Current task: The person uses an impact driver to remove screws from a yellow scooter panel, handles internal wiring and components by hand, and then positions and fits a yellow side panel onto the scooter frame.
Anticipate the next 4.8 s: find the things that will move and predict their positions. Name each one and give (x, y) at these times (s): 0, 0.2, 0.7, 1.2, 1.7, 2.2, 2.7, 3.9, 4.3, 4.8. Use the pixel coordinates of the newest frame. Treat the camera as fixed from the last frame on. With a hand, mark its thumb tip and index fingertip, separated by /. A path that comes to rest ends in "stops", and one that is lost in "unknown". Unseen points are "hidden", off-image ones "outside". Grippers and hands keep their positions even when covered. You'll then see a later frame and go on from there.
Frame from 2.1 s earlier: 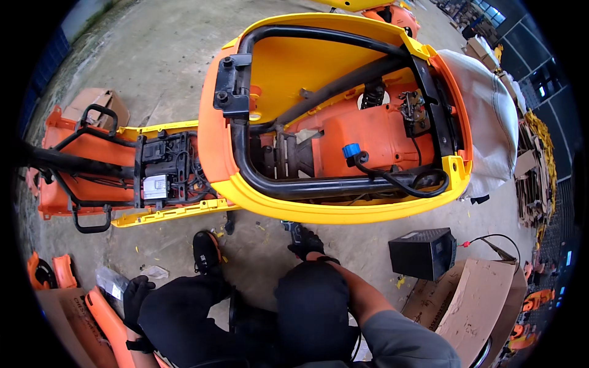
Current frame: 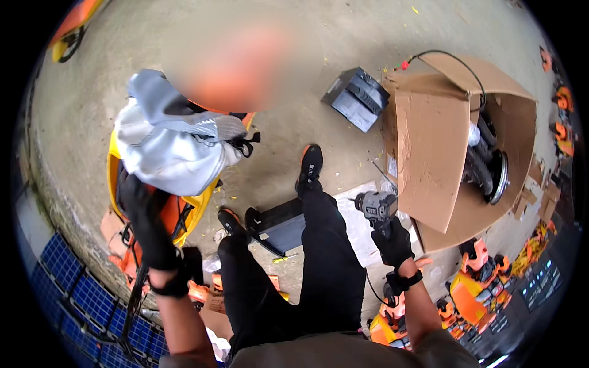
gray cordless impact driver: (378, 212) (395, 212) (408, 151) outside (142, 8) outside (149, 55) (156, 67) (156, 65) (161, 66)
left hand: (144, 185)/(138, 166) (151, 140)/(129, 150) (191, 144)/(163, 174) (205, 137)/(174, 171) (173, 142)/(156, 187) (132, 144)/(152, 169) (132, 141)/(150, 164) (137, 160)/(157, 163) (134, 157)/(152, 157) (135, 156)/(154, 156)
right hand: (374, 232)/(384, 221) (391, 232)/(401, 220) (405, 181)/(415, 167) outside (148, 1)/(152, 7) (144, 0)/(148, 7) (150, 59)/(162, 61) (155, 66)/(164, 67) (155, 66)/(165, 69) (160, 66)/(171, 71)

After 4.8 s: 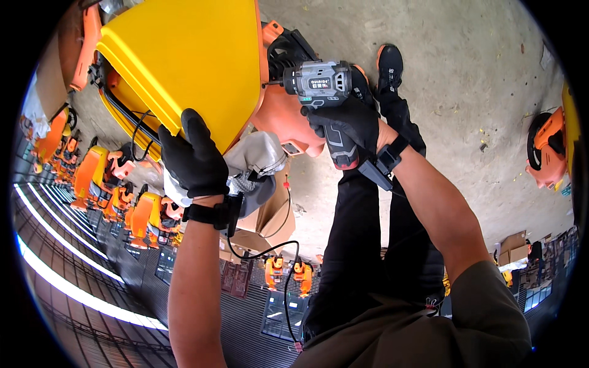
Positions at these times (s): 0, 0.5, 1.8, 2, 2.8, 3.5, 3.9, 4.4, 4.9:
gray cordless impact driver: (325, 95) (325, 95) (330, 90) (331, 90) (346, 91) (428, 37) outside (374, 1) (374, 1)
left hand: (186, 112)/(191, 123) (186, 113)/(193, 124) (187, 112)/(192, 121) (188, 113)/(193, 122) (192, 112)/(184, 116) (189, 119)/(181, 118) (188, 180)/(169, 172) (186, 178)/(169, 175) (190, 184)/(173, 182)
right hand: (315, 114)/(305, 110) (315, 119)/(306, 113) (322, 105)/(315, 105) (323, 105)/(316, 105) (335, 107)/(329, 101) (423, 57)/(432, 44) (387, 11)/outside (417, 19)/(423, 24) (437, 39)/(437, 43)

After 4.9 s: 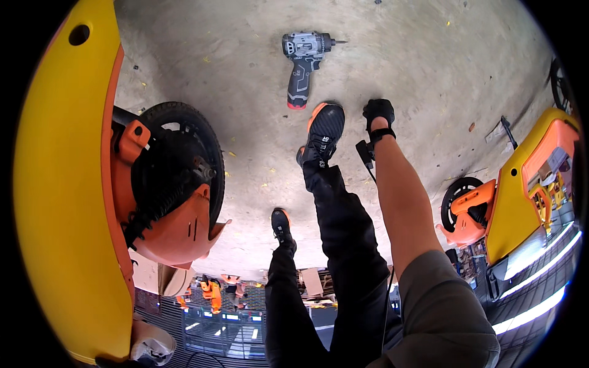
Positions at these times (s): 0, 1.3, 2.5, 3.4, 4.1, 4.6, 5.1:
left hand: (101, 322)/(85, 313) (118, 338)/(88, 323) (111, 335)/(99, 318) (131, 354)/(120, 330) (128, 356)/(117, 329) (117, 334)/(91, 312) (112, 320)/(94, 315)
right hand: (363, 102)/(361, 106) (280, 149)/(281, 147) unknown

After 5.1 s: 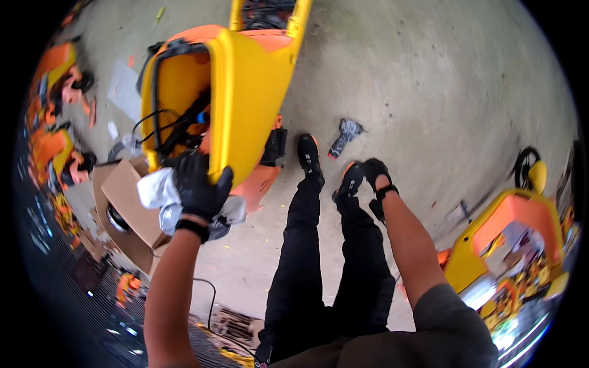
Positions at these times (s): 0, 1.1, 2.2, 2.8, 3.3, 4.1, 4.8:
gray cordless impact driver: (346, 133) (349, 126) (314, 92) (334, 71) (338, 78) (309, 88) (297, 89)
left hand: (226, 170)/(209, 160) (158, 207)/(139, 172) (136, 189)/(116, 184) (126, 194)/(115, 189) (125, 223)/(109, 215) (130, 203)/(115, 197) (143, 197)/(126, 191)
right hand: (358, 164)/(363, 169) (338, 130)/(350, 127) (305, 101)/(296, 103) (322, 73)/(316, 75) (334, 77)/(321, 82) (298, 93)/(296, 98) (288, 96)/(287, 103)

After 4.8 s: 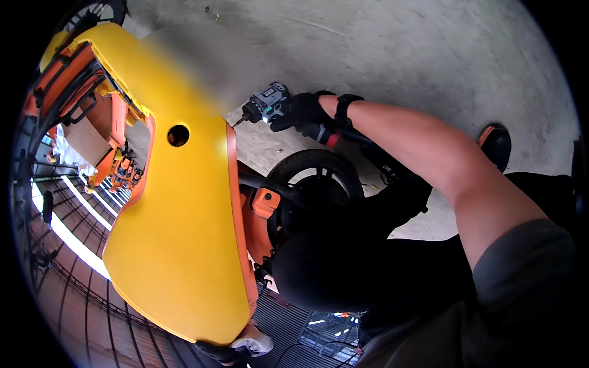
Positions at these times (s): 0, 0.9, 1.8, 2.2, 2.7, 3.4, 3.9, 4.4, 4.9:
left hand: (212, 318)/(206, 311) (221, 315)/(214, 308) (223, 318)/(217, 311) (224, 318)/(218, 312) (223, 314)/(216, 308) stops
right hand: (272, 131)/(291, 127) (275, 125)/(287, 120) (277, 122)/(297, 118) (273, 126)/(293, 122) (274, 128)/(295, 124) (274, 127)/(293, 125) (276, 125)/(290, 122) (278, 121)/(291, 118) (279, 117)/(294, 116)

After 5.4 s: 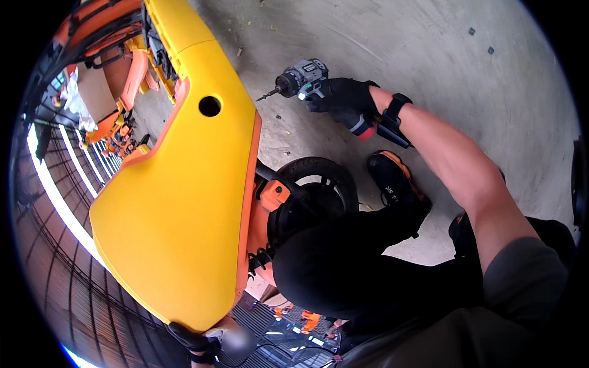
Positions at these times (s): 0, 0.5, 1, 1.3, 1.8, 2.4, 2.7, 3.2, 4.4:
gray cordless impact driver: (311, 89) (310, 99) (263, 324) outside outside (284, 367) (270, 349) (228, 353) (149, 308)
left hand: (194, 302)/(190, 292) (185, 305)/(181, 286) (179, 305)/(170, 286) (156, 320)/(147, 301) outside (242, 358)/(244, 354) (271, 327)/(274, 325) (260, 311)/(266, 314) (155, 224)/(155, 222)
right hand: (309, 109)/(313, 106) (310, 139)/(314, 124) (274, 350)/(269, 318) outside/(280, 366) outside outside (274, 357)/(278, 355) (233, 359)/(240, 353) (154, 312)/(158, 306)

